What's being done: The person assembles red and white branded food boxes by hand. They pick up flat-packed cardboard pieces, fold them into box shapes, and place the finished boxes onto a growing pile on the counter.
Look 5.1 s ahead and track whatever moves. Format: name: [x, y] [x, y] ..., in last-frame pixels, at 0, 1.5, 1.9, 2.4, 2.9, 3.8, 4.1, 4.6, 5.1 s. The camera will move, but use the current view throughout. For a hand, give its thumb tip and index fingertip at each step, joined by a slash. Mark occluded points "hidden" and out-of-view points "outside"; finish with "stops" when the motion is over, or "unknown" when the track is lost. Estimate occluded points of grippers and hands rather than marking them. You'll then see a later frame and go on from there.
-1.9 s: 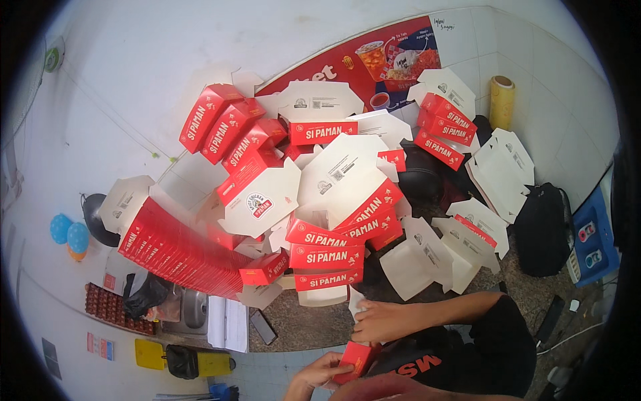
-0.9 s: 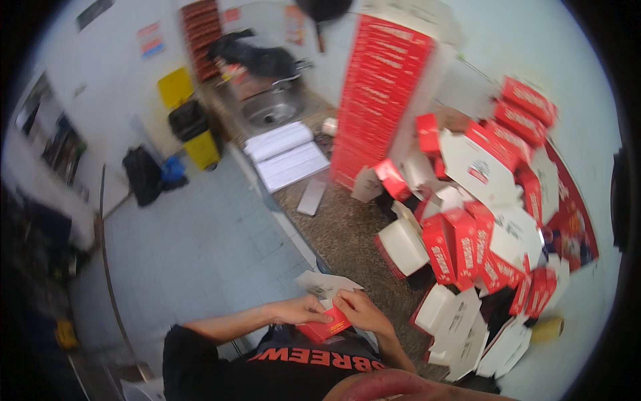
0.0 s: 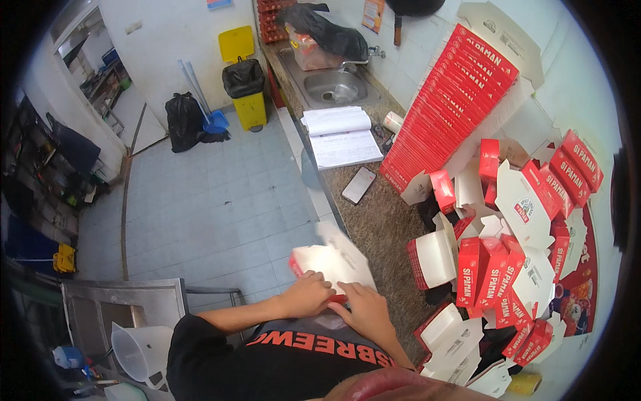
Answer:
red and white food box: [330, 269] [568, 283] [579, 270] [567, 280] stops
red and white food box: [493, 379] [493, 379] [493, 379] [493, 379] [489, 388] [432, 365] [379, 355] [359, 353] [421, 350]
left hand: [329, 305]/[328, 295] [426, 306]/[444, 277] [404, 354]/[418, 350] [408, 351]/[419, 345] [407, 348]/[418, 344] [411, 356]/[426, 357] [370, 350]/[364, 351] [370, 351]/[361, 357] [400, 328]/[421, 309]
right hand: [335, 300]/[340, 287] [514, 336]/[524, 328] [564, 284]/[572, 276] [533, 364]/[538, 366] [474, 382]/[481, 382] outside [388, 390]/[390, 385] [384, 362]/[377, 368] [426, 362]/[414, 365]

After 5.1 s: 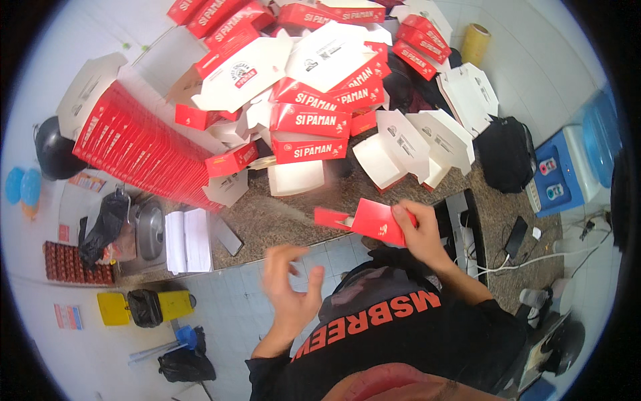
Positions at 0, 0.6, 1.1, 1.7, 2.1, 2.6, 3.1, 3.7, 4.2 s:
red and white food box: [371, 221] [281, 237] [311, 244] [298, 244] [312, 261] [316, 254] [306, 278] [320, 279] [325, 276]
left hand: [322, 263]/[306, 236] [302, 283]/[281, 266] [300, 293]/[271, 285] [286, 286]/[260, 282] [273, 286]/[269, 274] [297, 293]/[295, 274] [328, 301]/[330, 291] [322, 288]/[336, 289] [324, 279]/[338, 280]
right hand: [386, 215]/[390, 226] [305, 281]/[297, 279] [301, 280]/[295, 258] [286, 281]/[285, 272] [300, 286]/[286, 276] [332, 274]/[328, 273] [315, 287]/[306, 279] [310, 275]/[309, 270] [311, 267]/[316, 262]

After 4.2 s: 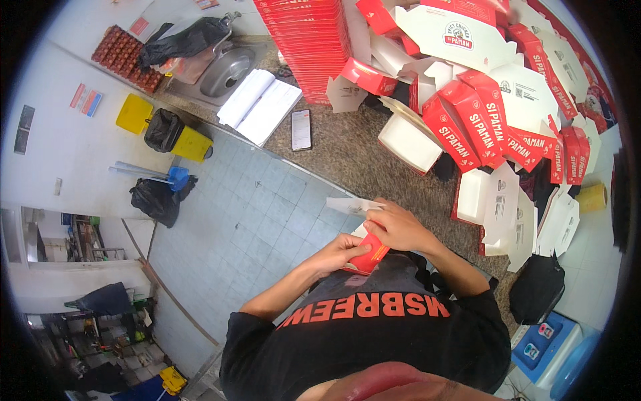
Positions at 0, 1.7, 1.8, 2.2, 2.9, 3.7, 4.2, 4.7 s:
red and white food box: [363, 239] [378, 211] [381, 211] [492, 78] [565, 91] stops
red and white food box: [559, 223] [559, 223] [559, 223] [559, 223] [559, 223] [570, 224] [591, 247] [592, 211]
left hand: [371, 246]/[377, 255] [351, 211]/[325, 177] [354, 211]/[327, 177] [431, 228]/[427, 185] [452, 244]/[457, 227] [458, 242]/[465, 227] [431, 207]/[432, 201] [467, 225]/[473, 209]
right hand: [369, 226]/[374, 225] [367, 206]/[379, 204] [369, 208]/[380, 207] [529, 196]/[546, 159] [594, 134]/[603, 128] [558, 230]/[556, 232] [588, 264]/[585, 270] [583, 276]/[583, 281]

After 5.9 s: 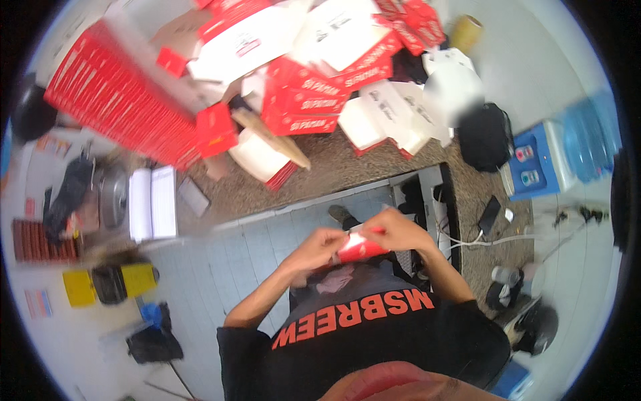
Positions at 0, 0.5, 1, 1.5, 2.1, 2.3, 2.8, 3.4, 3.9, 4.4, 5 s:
red and white food box: [359, 247] [328, 216] [361, 218] [364, 219] [331, 220] [362, 222] [349, 208] [355, 215] [361, 186] [411, 192] [395, 144]
left hand: [348, 240]/[347, 237] [339, 242]/[314, 211] [324, 263]/[334, 247] [330, 250]/[309, 227] [302, 236]/[315, 238] [324, 245]/[320, 221] [339, 239]/[345, 235] [341, 223]/[345, 229] [346, 216]/[346, 213] [397, 194]/[387, 163] [381, 160]/[364, 122]
right hand: [365, 231]/[368, 232] [349, 246]/[337, 239] [369, 239]/[356, 229] [331, 246]/[333, 236] [363, 255]/[363, 247] [354, 257]/[355, 248] [361, 213]/[357, 205] [347, 207]/[348, 205] [366, 200]/[369, 195] [407, 184]/[399, 183] [402, 138]/[399, 124]

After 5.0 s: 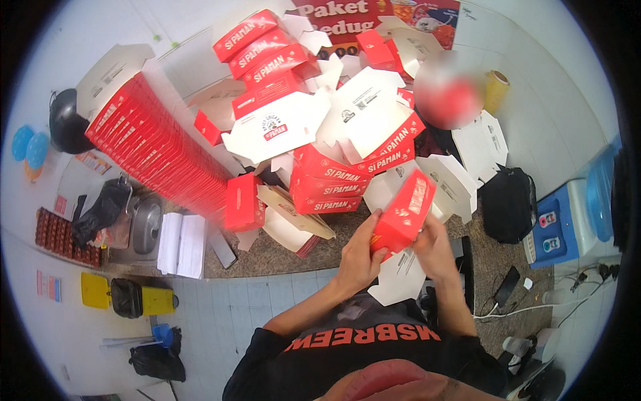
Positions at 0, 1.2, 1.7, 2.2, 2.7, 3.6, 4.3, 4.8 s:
red and white food box: [403, 231] [403, 54] stops
red and white food box: [481, 143] [481, 140] [488, 130] [498, 140] [497, 141] [433, 217] [390, 308] [443, 272]
left hand: [387, 247]/[372, 212] [380, 278]/[382, 263] [386, 275]/[386, 261] [386, 271]/[388, 256] [389, 267]/[390, 253] [418, 260]/[433, 235] [393, 299]/[395, 310] [409, 300]/[411, 268]
right hand: [407, 229]/[407, 213] [464, 157]/[474, 145] [485, 141]/[486, 144] [502, 136]/[499, 141] [500, 136]/[497, 139] [463, 272]/[451, 265] [410, 295]/[411, 298] [452, 288]/[444, 288]

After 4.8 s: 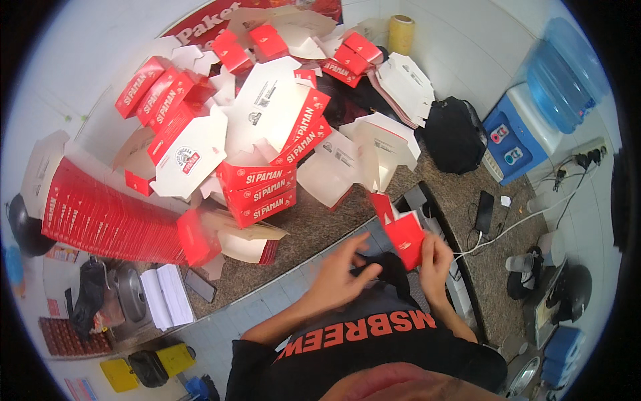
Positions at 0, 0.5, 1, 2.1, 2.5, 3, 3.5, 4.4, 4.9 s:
red and white food box: [399, 229] [400, 212] [388, 241] [344, 249] [348, 253] [346, 259] [343, 273] [385, 238] [391, 202]
left hand: [376, 268]/[367, 236] [365, 251]/[361, 220] [364, 243]/[342, 210] [345, 279]/[354, 279] [349, 279]/[357, 284] [350, 279]/[360, 278] [346, 279]/[353, 279] [369, 242]/[355, 212] [377, 204]/[359, 172]
right hand: [417, 240]/[410, 242] [401, 240]/[404, 224] [373, 228]/[355, 225] [376, 265]/[372, 251] [356, 256]/[342, 237] [353, 257]/[351, 254] [345, 267]/[346, 262] [377, 232]/[377, 227] [397, 185]/[404, 189]

